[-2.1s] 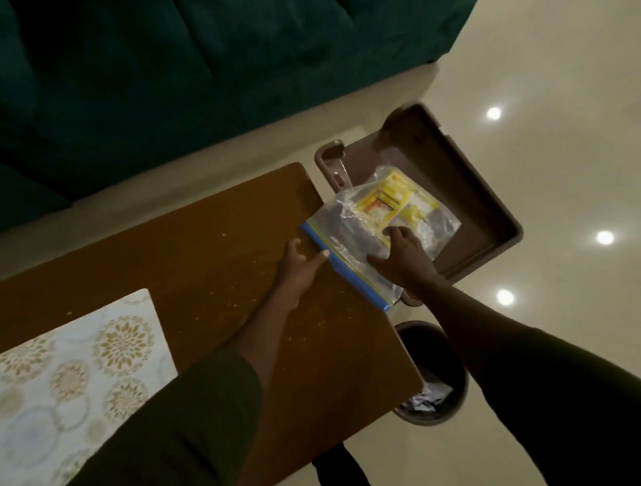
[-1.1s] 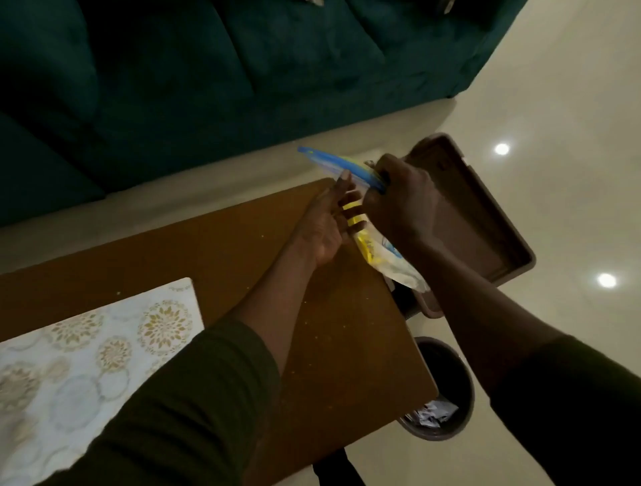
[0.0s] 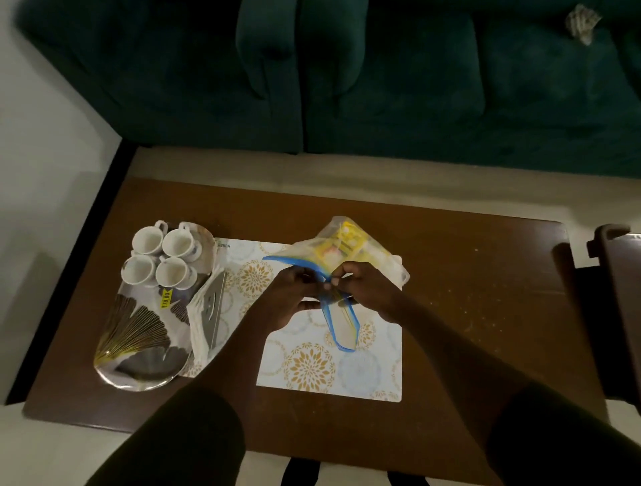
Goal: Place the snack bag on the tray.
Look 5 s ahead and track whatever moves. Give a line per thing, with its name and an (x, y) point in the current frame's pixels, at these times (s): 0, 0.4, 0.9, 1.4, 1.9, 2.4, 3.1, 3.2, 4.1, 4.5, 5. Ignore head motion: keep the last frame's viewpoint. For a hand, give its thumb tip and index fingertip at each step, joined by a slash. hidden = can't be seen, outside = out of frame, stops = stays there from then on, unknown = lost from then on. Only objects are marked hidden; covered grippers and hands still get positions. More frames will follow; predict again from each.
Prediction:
clear zip bag with blue seal: (339, 269) (346, 249) (380, 248) (374, 262) (353, 241) (330, 234) (283, 202) (282, 202) (307, 233) (312, 282) (323, 250)
yellow Zoff soya chunks packet: hidden (346, 245) (355, 249) (355, 259) (354, 249) (300, 217) (393, 284) (361, 314) (291, 348) stops
yellow Zoff soya chunks packet: hidden hidden hidden hidden (358, 295) (346, 277) (266, 239) (264, 239) (291, 249) (299, 252) (324, 250)
left hand: (329, 286)/(327, 278) (297, 279)/(294, 274) (347, 272)/(345, 267) (334, 294)/(340, 273) (323, 261)/(318, 243) (302, 257)/(278, 239) (235, 205)/(222, 202) (241, 202)/(222, 195) (268, 224)/(263, 201) (262, 241)/(262, 219) (280, 234)/(265, 214)
right hand: (334, 281)/(331, 284) (404, 219)/(408, 210) (363, 262)/(357, 251) (351, 287)/(369, 237) (343, 238)/(338, 240) (307, 197)/(301, 189) (384, 269)/(390, 260) (352, 301)/(358, 294) (285, 232)/(292, 232) (290, 272)/(307, 253) (310, 231)/(312, 221)

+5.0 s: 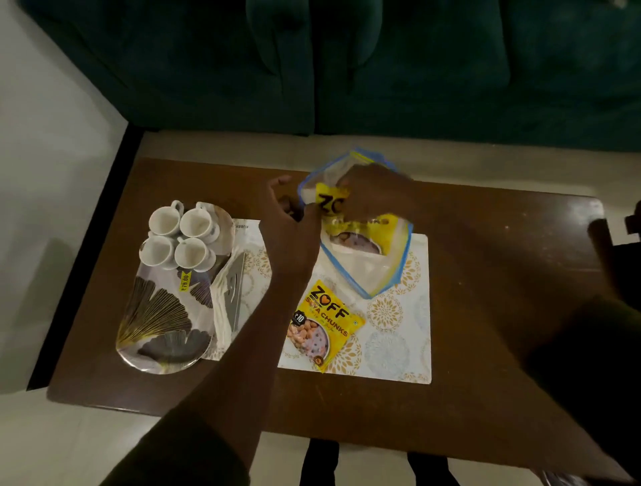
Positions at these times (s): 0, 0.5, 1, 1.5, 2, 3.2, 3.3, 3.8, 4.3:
clear zip bag with blue seal: (359, 222) (302, 167) (302, 173) (340, 168) (511, 229) (562, 337) (566, 355) outside outside
yellow Zoff soya chunks packet: (357, 224) (429, 190) (381, 340) (368, 332) stops
left hand: (312, 206)/(296, 184) (262, 183)/(247, 184) (264, 195)/(244, 188) (306, 189)/(278, 172) (474, 153)/(403, 118) (559, 293)/(535, 278) (567, 327)/(543, 305) outside/(629, 362) outside
right hand: (341, 204)/(341, 195) (438, 180)/(419, 158) (388, 322)/(382, 316) (382, 306)/(395, 264) (594, 182)/(569, 198) (595, 338)/(602, 340) (596, 349)/(586, 340) outside/(640, 345) outside

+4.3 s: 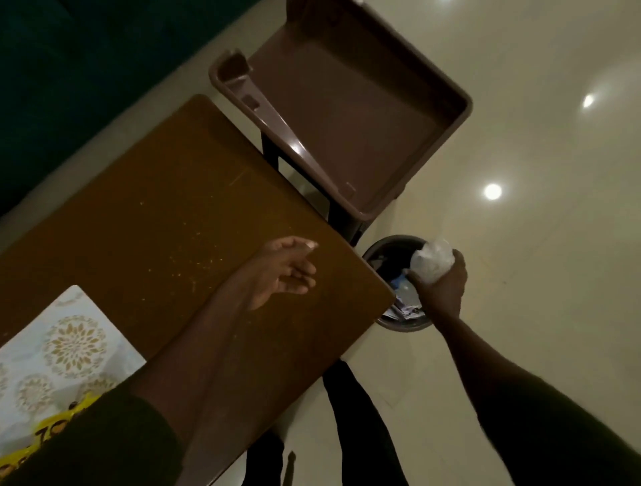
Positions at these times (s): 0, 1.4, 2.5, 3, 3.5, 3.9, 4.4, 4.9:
yellow Zoff soya chunks packet: (14, 461) (14, 461) outside outside outside outside outside outside
left hand: (311, 247)/(318, 247) outside outside outside outside outside outside (42, 456)/(45, 442)
right hand: (407, 268)/(453, 253) outside outside outside outside outside outside (81, 411)/(110, 370)

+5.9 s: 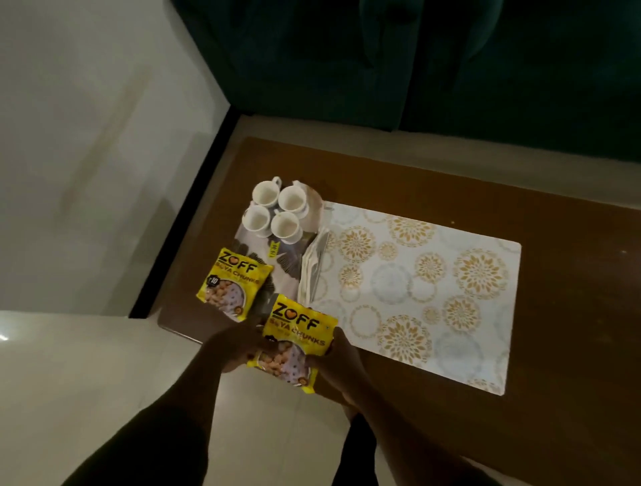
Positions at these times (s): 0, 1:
yellow Zoff soya chunks packet: (292, 342) (268, 287)
left hand: (283, 357)/(284, 324) (250, 290)/(242, 281)
right hand: (305, 361)/(320, 336) (260, 321)/(278, 291)

